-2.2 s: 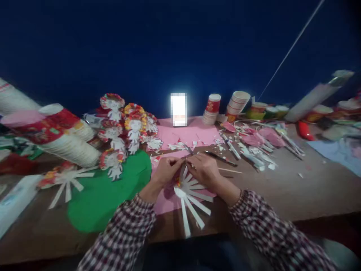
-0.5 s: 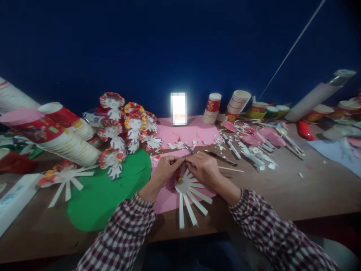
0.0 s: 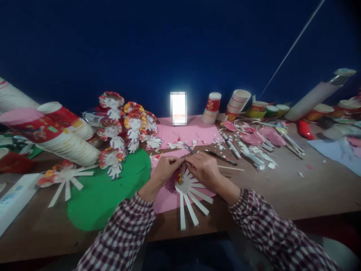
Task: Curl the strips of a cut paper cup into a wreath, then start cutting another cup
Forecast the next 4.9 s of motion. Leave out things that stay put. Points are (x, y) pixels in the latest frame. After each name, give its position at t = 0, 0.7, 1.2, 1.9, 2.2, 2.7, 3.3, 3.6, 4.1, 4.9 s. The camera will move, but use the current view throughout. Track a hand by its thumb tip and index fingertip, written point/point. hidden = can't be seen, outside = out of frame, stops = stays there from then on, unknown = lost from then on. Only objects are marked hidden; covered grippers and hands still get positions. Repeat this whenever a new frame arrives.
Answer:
left hand: (185, 159)/(183, 167) (184, 160)/(185, 162) (184, 162)/(184, 158) (187, 165)/(186, 156) (185, 162)/(188, 160) (185, 160)/(184, 166) (185, 161)/(186, 164) (187, 163)/(186, 163) (186, 161)/(187, 161) (184, 160)/(182, 169)

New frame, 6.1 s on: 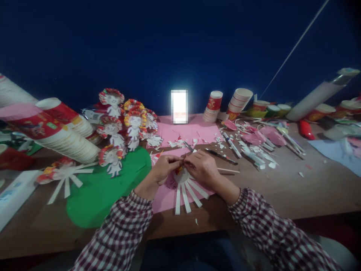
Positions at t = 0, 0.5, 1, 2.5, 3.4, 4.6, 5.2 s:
left hand: (186, 163)/(185, 162) (185, 158)/(183, 167) (184, 160)/(184, 165) (184, 161)/(184, 163) (186, 162)/(182, 153) stops

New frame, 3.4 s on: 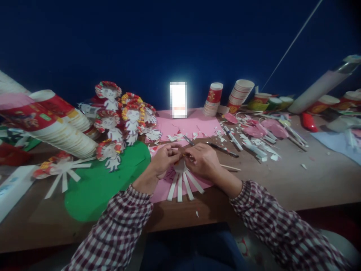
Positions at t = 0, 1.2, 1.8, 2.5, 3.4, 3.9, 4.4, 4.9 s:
paper cup cut into radiating strips: (181, 166) (181, 167) (182, 168) (182, 168) (184, 161) (185, 158) (186, 157) (181, 152)
thin wooden stick: (224, 166) (222, 164) (223, 167) (223, 167) (211, 154) (210, 150) (213, 146) (209, 134)
left hand: (186, 154)/(182, 146) (187, 154)/(183, 148) (186, 153)/(183, 148) (186, 155)/(187, 151) (184, 150)/(183, 150) (185, 151)/(183, 149) (182, 149)/(181, 148) (175, 144)/(173, 145)
right hand: (187, 157)/(186, 156) (185, 157)/(186, 156) (185, 155)/(188, 157) (185, 155)/(188, 156) (201, 207)/(194, 201) (194, 238)/(189, 234) (207, 266)/(199, 260) (213, 148)/(209, 143)

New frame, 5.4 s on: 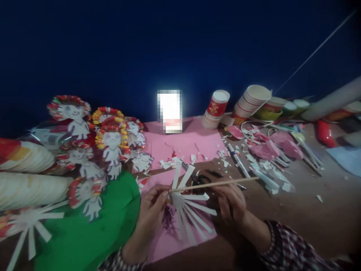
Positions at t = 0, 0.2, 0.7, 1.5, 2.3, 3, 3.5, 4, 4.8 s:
paper cup cut into radiating strips: (177, 199) (178, 201) (175, 202) (173, 204) (179, 202) (176, 205) (179, 207) (180, 205) (180, 200)
thin wooden stick: (214, 184) (208, 183) (197, 180) (196, 185) (206, 181) hidden hidden hidden (192, 178)
left hand: (167, 191)/(167, 189) (167, 192)/(167, 188) (168, 196)/(168, 191) (165, 197)/(168, 193) (170, 195)/(170, 188) (170, 193)/(170, 188) (174, 196)/(176, 192) (176, 195)/(176, 192) (171, 190)/(172, 186)
right hand: (220, 197)/(213, 189) (219, 196)/(212, 191) (216, 197)/(209, 191) (206, 204)/(201, 200) (229, 188)/(222, 182) (181, 196)/(183, 195) (184, 196)/(183, 195) (186, 195)/(185, 194) (194, 187)/(192, 187)

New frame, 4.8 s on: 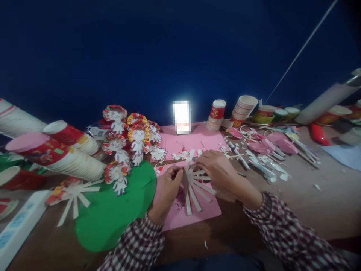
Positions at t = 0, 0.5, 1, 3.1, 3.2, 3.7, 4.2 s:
paper cup cut into radiating strips: (189, 177) (183, 171) (187, 174) (197, 195) stops
thin wooden stick: (199, 159) (196, 158) (198, 156) (225, 161) (224, 161) stops
left hand: (182, 170)/(182, 169) (176, 166)/(175, 162) (178, 167)/(179, 166) unknown
right hand: (200, 165)/(198, 166) (207, 151)/(206, 148) (204, 157)/(203, 156) (194, 164)/(190, 162) (194, 164)/(190, 162) (194, 164)/(190, 163) (194, 164)/(187, 161)

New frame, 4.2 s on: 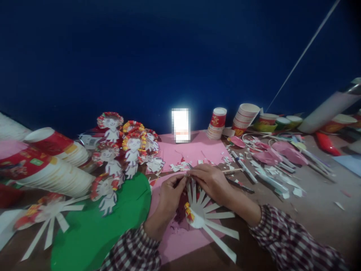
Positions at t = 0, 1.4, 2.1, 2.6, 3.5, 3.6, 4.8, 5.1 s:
thin wooden stick: (227, 172) (226, 169) (229, 174) (228, 176) (229, 178) (229, 178) (228, 176) (228, 179)
right hand: (195, 176)/(187, 173) (194, 180)/(187, 177) (192, 180)/(190, 179) stops

